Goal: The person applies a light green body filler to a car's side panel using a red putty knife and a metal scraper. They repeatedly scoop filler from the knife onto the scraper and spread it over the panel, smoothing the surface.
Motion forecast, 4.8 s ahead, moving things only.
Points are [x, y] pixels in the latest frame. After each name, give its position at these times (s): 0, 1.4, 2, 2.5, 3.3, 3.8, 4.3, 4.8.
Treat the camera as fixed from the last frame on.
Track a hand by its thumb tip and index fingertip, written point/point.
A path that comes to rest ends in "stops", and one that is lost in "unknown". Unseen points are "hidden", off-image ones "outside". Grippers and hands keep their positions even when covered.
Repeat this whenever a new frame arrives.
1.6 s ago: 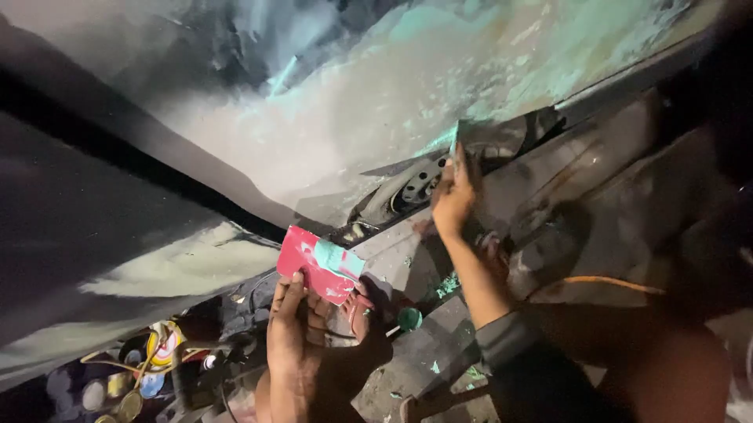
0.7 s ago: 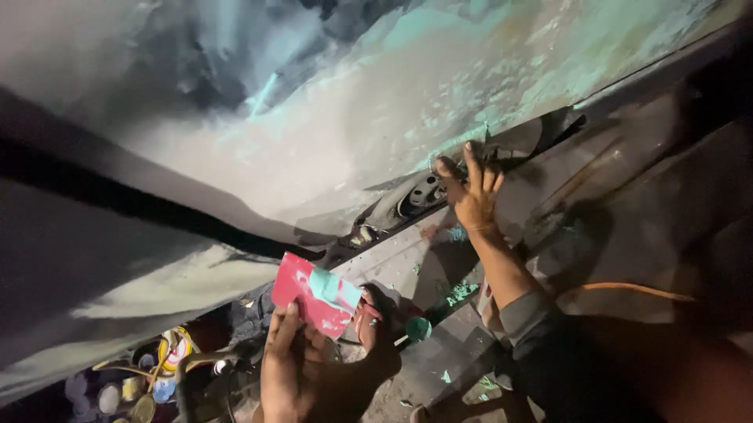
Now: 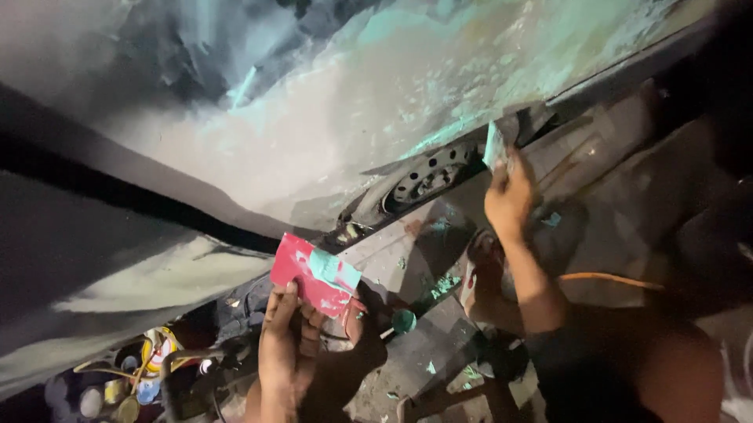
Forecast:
metal scraper: [495, 148] [467, 138] [457, 161] [454, 153] [458, 155] [440, 156] [449, 148] [455, 185]
left hand: [295, 288]/[290, 296] [291, 291]/[293, 288] [301, 287]/[303, 279] [295, 289]/[300, 284] [300, 287]/[295, 296] [294, 291]/[291, 300] [300, 288]/[293, 301] [300, 288]/[298, 288]
right hand: [503, 166]/[507, 152] [460, 169]/[450, 154] [466, 193]/[447, 184] [466, 184]/[437, 161] [472, 182]/[441, 172] [456, 191]/[424, 175] [462, 179]/[433, 165] [464, 202]/[449, 195]

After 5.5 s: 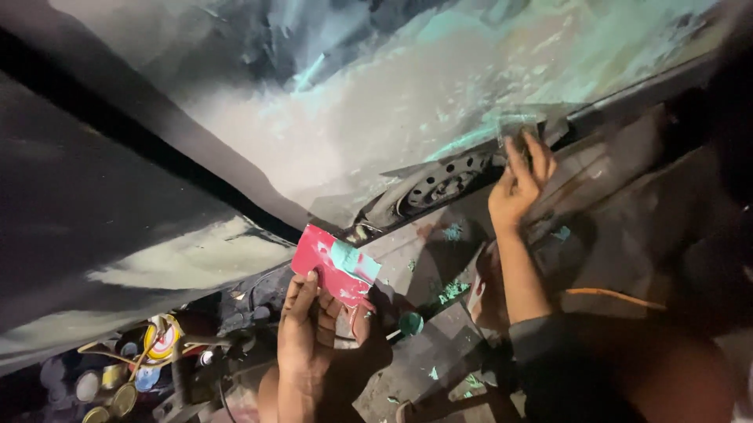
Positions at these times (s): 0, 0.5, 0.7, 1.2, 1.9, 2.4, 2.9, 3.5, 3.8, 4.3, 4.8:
red putty knife: [334, 264] [332, 265] [335, 263] [344, 262] [349, 258] [345, 258] [341, 255] [317, 261] [330, 260] [353, 272] [357, 272]
metal scraper: [519, 134] [511, 136] [501, 138] [469, 155] [419, 213] [503, 149] [411, 185] [442, 229] [434, 235] [437, 248] [435, 258]
left hand: [313, 277]/[312, 281] [310, 278]/[309, 280] [313, 278]/[311, 274] [322, 275]/[322, 268] [329, 271]/[327, 275] [324, 272]/[323, 271] [321, 268]/[316, 277] [296, 272]/[298, 274] [308, 276]/[310, 277] [331, 277]/[329, 285] [334, 278]/[333, 288]
right hand: [515, 164]/[506, 140] [510, 161]/[498, 142] [508, 163]/[487, 145] [483, 182]/[453, 162] [431, 228]/[425, 231] [512, 158]/[513, 144] [431, 209]/[429, 188] [462, 238]/[463, 245] [453, 229]/[451, 241] [456, 259]/[469, 234] [456, 271]/[462, 247]

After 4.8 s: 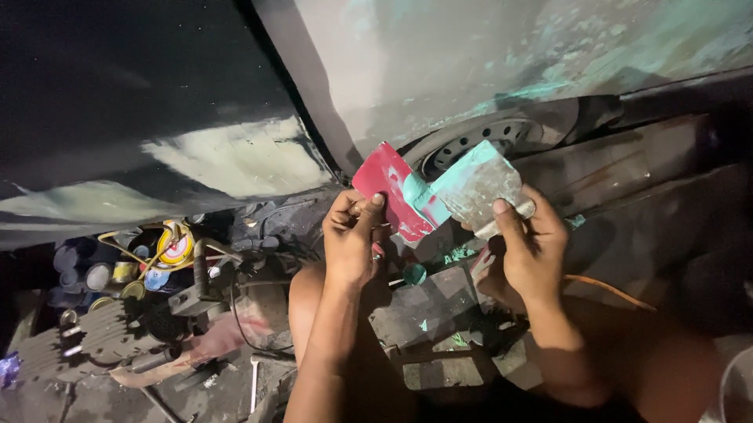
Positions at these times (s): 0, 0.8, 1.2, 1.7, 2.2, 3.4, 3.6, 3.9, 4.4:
red putty knife: [400, 193] [398, 194] [375, 178] [409, 210] [441, 223] [436, 216] [433, 214] [426, 213] [420, 211]
metal scraper: [480, 190] [447, 228] [446, 240] [481, 219] [485, 234] [496, 216] [481, 225] [468, 230] [464, 253]
left hand: [378, 194]/[375, 203] [381, 194]/[375, 205] [354, 187]/[350, 200] [408, 215]/[403, 224] [405, 248]/[415, 247] [414, 216]/[405, 228] [411, 213]/[402, 227] [404, 214]/[396, 225] [398, 208]/[392, 219]
right hand: [498, 204]/[508, 184] [456, 243]/[460, 224] [455, 257]/[459, 242] [501, 220]/[502, 229] [499, 233]/[501, 228] [502, 241]/[516, 226] [489, 250]/[495, 243] [486, 249]/[469, 240] [483, 264]/[462, 250]

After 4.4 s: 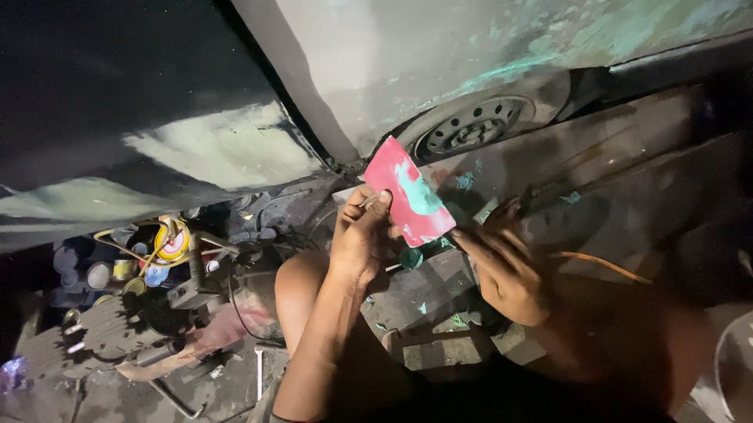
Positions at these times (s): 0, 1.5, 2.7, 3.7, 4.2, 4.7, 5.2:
red putty knife: [408, 193] [445, 215] [426, 202] [413, 197] [389, 185] [401, 188] [405, 187]
metal scraper: [453, 233] [491, 218] [499, 196] [458, 218] [492, 233] [483, 250] [476, 250]
left hand: [386, 192]/[381, 203] [419, 228]/[440, 222] [404, 203]/[399, 213] [395, 197]/[389, 212] [368, 187]/[364, 200] [378, 190]/[374, 200] [381, 186]/[378, 200]
right hand: [472, 243]/[450, 230] [513, 227]/[512, 233] [511, 220]/[527, 203] [475, 239]/[470, 224] [502, 244]/[513, 228] [503, 257]/[519, 243] [499, 258]/[506, 240]

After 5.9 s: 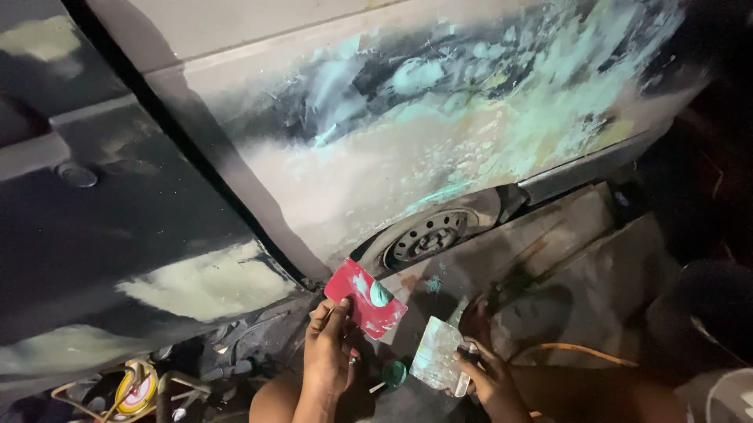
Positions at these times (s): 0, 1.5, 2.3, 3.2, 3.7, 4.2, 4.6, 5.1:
red putty knife: [365, 298] [337, 283] [343, 293] [325, 286] [330, 289] [319, 291] [327, 290] [327, 293]
metal scraper: [442, 356] [389, 293] [375, 295] [419, 92] [392, 146] [336, 93] [323, 156] [397, 137]
left hand: [345, 300]/[345, 310] [319, 299]/[317, 298] [329, 299]/[332, 306] [310, 300]/[305, 310] [314, 302]/[307, 315] [301, 305]/[293, 318] [310, 305]/[306, 313] [311, 309]/[303, 315]
right hand: [460, 354]/[453, 348] [418, 300]/[404, 294] [397, 291]/[385, 295] [449, 114]/[422, 95] [420, 166]/[394, 149] [353, 135]/[331, 101] [357, 182]/[323, 162] [410, 157]/[375, 153]

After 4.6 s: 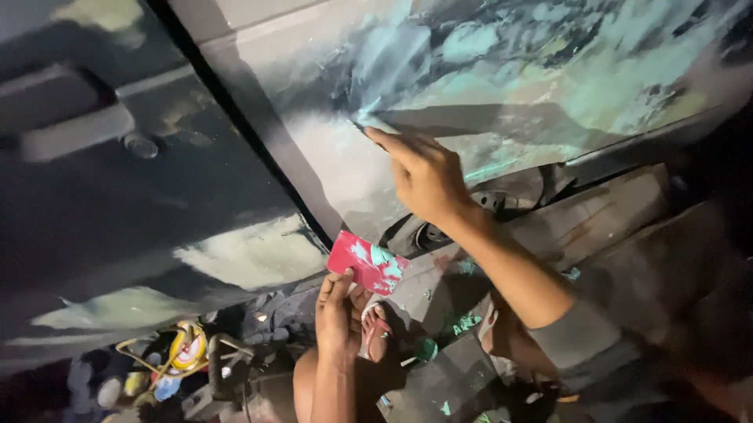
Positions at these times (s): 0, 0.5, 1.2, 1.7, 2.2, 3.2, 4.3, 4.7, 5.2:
red putty knife: [367, 262] [367, 265] [356, 265] [347, 272] [358, 268] [361, 266] [359, 268] [356, 272] [364, 268]
metal scraper: [371, 126] [445, 108] [401, 60] [429, 38] [448, 106] [380, 132] [340, 87] [432, 65] [439, 110]
left hand: [350, 276]/[347, 282] [351, 280]/[343, 285] [339, 277]/[332, 290] [331, 282]/[324, 295] [341, 279]/[337, 286] [345, 274]/[343, 282] [343, 278]/[336, 288] [341, 283]/[335, 293] [347, 277]/[341, 287]
right hand: [404, 153]/[371, 131] [457, 130]/[422, 125] [429, 119]/[403, 70] [460, 82]/[433, 54] [465, 121]/[435, 114] [391, 153]/[375, 150] [374, 127]/[345, 94] [420, 86]/[409, 80] [456, 123]/[421, 118]

